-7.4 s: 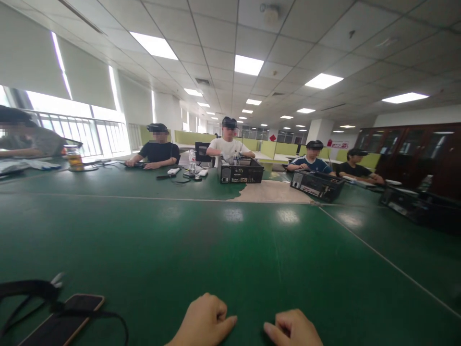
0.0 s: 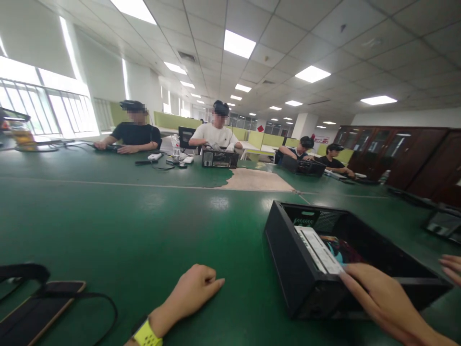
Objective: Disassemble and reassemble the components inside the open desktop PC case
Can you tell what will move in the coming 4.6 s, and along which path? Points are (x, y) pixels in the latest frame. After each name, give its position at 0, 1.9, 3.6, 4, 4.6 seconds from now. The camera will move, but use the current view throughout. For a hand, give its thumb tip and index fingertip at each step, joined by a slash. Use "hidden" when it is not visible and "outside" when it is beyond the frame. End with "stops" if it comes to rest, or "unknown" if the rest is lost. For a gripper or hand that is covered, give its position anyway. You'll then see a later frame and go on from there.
black PC case with teal fan: (342, 261) (263, 260) (230, 155) stops
black PC case with dark fan and mesh panel: (444, 225) (444, 225) (444, 225) (444, 225) (368, 251)
left hand: (223, 280)/(203, 291) (262, 258)/(258, 253) (226, 273)/(210, 283) (226, 274)/(210, 283) (233, 252)/(214, 262)

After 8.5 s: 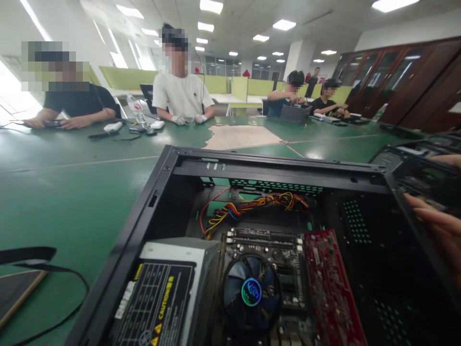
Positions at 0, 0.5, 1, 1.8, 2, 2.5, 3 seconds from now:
black PC case with dark fan and mesh panel: hidden hidden (213, 139) (167, 96) stops
black PC case with grey power supply: (425, 178) (425, 178) (425, 178) (425, 178) (425, 178) (425, 178) (363, 209)

